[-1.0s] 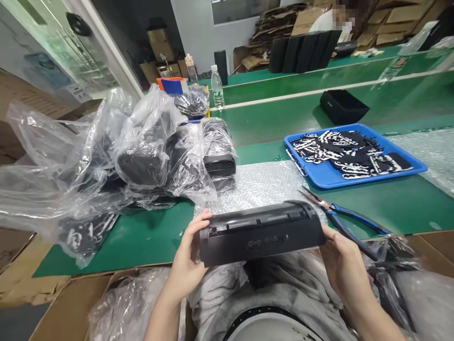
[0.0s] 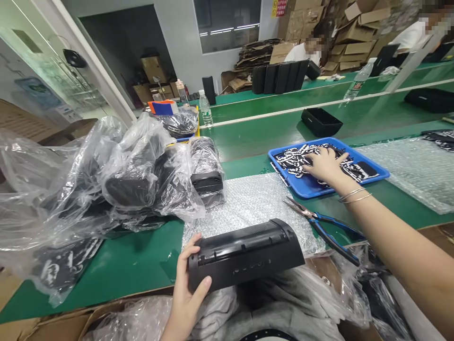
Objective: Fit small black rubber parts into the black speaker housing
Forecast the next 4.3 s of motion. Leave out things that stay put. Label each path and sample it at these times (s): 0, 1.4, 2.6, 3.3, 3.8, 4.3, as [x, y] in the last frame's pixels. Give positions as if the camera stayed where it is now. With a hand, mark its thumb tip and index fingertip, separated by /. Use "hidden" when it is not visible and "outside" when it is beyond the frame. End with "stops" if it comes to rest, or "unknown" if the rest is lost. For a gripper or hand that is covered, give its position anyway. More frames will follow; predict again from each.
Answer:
black speaker housing: [245, 255] [250, 249] [244, 234] stops
black rubber button pad: hidden hidden [262, 193] [227, 255] [228, 260] [231, 270]
small black and white strip: hidden [262, 201] [253, 190] stops
left hand: [209, 268]/[200, 251] [208, 266]/[202, 242] [227, 226]/[233, 210] [231, 244]/[237, 234] [235, 248]/[231, 254] [235, 253]/[228, 258]
right hand: [297, 164]/[296, 158] [268, 173]/[265, 177] [254, 197]/[253, 199] [231, 250]/[235, 260] [237, 256]/[239, 267] [234, 266]/[236, 270]

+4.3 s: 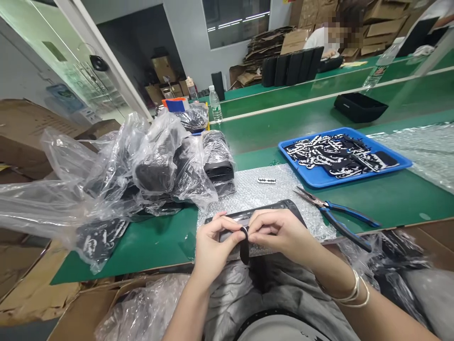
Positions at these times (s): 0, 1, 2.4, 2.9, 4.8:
black speaker housing: [255, 223] [255, 223] [255, 223] [245, 220] hidden
black rubber button pad: [243, 242] [235, 227] [234, 211] [252, 213] hidden
left hand: [246, 229]/[240, 234] [243, 228]/[245, 220] [237, 217]/[227, 206] [215, 218]/[226, 202] unknown
right hand: [246, 238]/[248, 243] [250, 224]/[249, 231] [237, 217]/[234, 208] [247, 217]/[239, 211] unknown

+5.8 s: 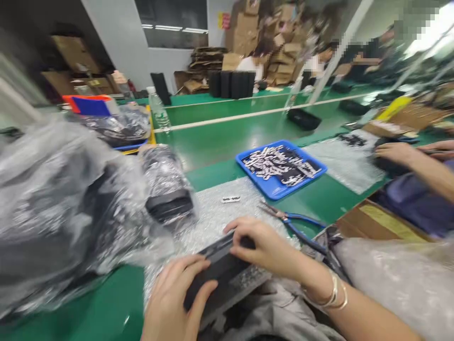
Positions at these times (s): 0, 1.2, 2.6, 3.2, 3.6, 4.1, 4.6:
black speaker housing: [221, 268] [223, 273] [222, 280] [226, 265] [243, 297] [264, 287] [266, 308]
black rubber button pad: [241, 243] [221, 257] [225, 284] hidden hidden hidden hidden
blue-handled pliers: [285, 218] [285, 218] [285, 218] [285, 219] [302, 229] [262, 243] [257, 250]
left hand: [205, 278]/[209, 269] [206, 263]/[206, 257] [217, 297]/[222, 293] [188, 305]/[233, 263] [222, 323]/[192, 268] [214, 271]/[229, 247] [228, 282]/[224, 292]
right hand: [229, 255]/[235, 255] [222, 239]/[232, 247] [235, 282]/[230, 285] [294, 236]/[297, 228] [304, 250]/[304, 246] [299, 236]/[281, 238] [281, 240]/[275, 246]

